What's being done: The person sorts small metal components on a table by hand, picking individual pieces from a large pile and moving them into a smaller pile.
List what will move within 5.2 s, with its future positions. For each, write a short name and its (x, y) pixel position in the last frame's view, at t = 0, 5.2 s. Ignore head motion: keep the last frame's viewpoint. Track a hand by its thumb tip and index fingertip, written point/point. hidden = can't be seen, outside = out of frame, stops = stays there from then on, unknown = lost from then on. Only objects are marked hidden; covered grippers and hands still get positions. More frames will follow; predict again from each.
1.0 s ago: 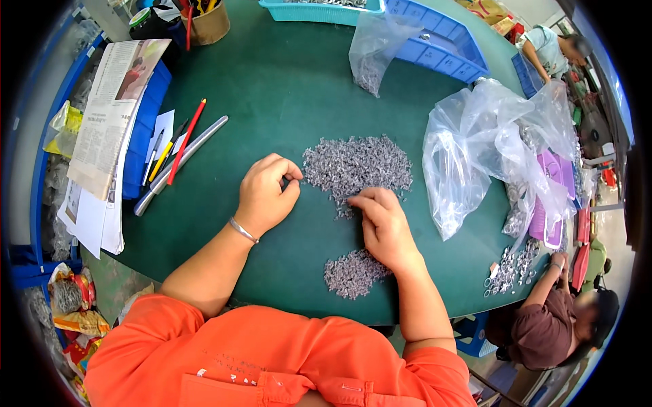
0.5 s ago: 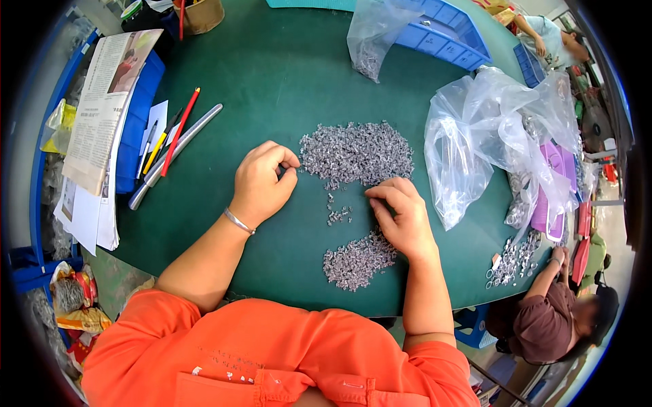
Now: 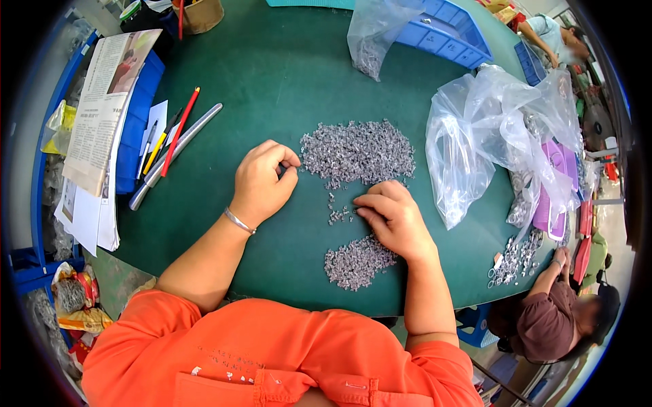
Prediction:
right hand: (360, 211)/(360, 205) (357, 224)/(351, 218)

